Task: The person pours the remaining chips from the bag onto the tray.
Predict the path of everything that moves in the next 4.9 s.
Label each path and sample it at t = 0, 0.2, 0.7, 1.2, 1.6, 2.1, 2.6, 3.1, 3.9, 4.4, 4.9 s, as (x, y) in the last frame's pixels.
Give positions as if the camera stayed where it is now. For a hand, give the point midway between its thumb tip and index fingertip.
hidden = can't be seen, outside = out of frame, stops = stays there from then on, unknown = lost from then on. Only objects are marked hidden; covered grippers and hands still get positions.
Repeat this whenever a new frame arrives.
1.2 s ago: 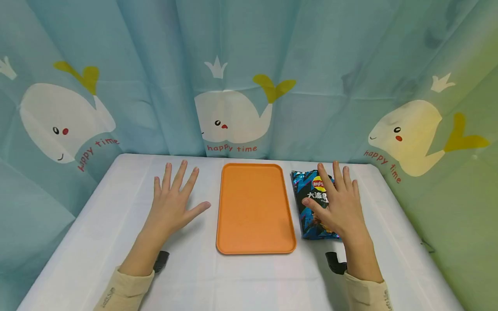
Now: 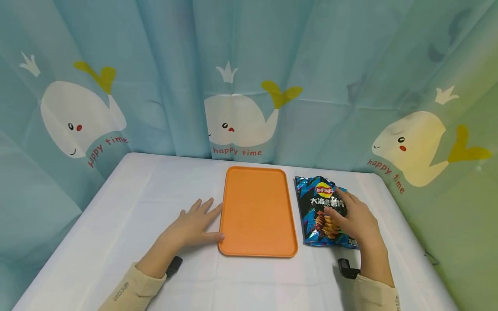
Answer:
blue Lay's chip bag: (324, 211) (324, 211) (324, 211) (325, 211) (327, 205) (324, 194) (319, 188) (306, 191) (297, 199) (290, 201) (290, 204)
right hand: (331, 199) (334, 202) (342, 208) (352, 201) (358, 193) (359, 183) (354, 180) (338, 182) (323, 187) (318, 188) (311, 189)

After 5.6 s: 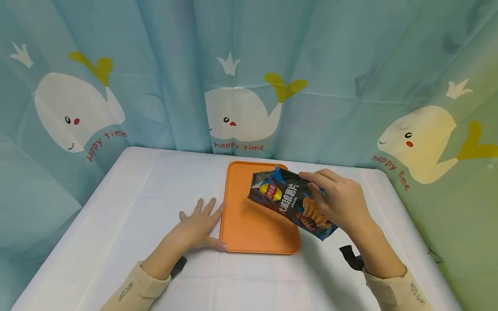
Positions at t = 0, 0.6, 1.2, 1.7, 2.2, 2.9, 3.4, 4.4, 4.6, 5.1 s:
blue Lay's chip bag: (293, 202) (295, 201) (297, 201) (297, 201) (299, 204) (299, 203) (302, 205) (304, 205) (304, 206) (304, 201)
right hand: (306, 181) (301, 177) (294, 175) (291, 174) (291, 175) (293, 176) (297, 174) (300, 175) stops

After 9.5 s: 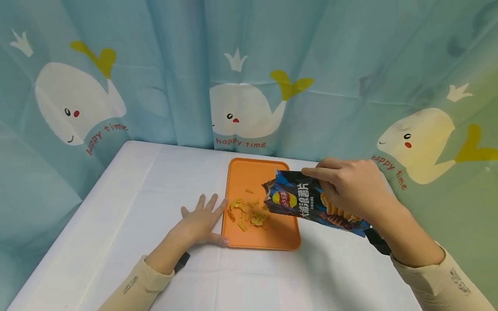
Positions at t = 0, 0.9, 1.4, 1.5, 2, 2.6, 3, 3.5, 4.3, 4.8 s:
blue Lay's chip bag: (315, 202) (317, 202) (308, 199) (306, 196) (307, 197) (307, 198) (309, 196) stops
right hand: (314, 172) (315, 173) (305, 170) (303, 170) (301, 169) (296, 169) (298, 168) (298, 169) (305, 165) (335, 168)

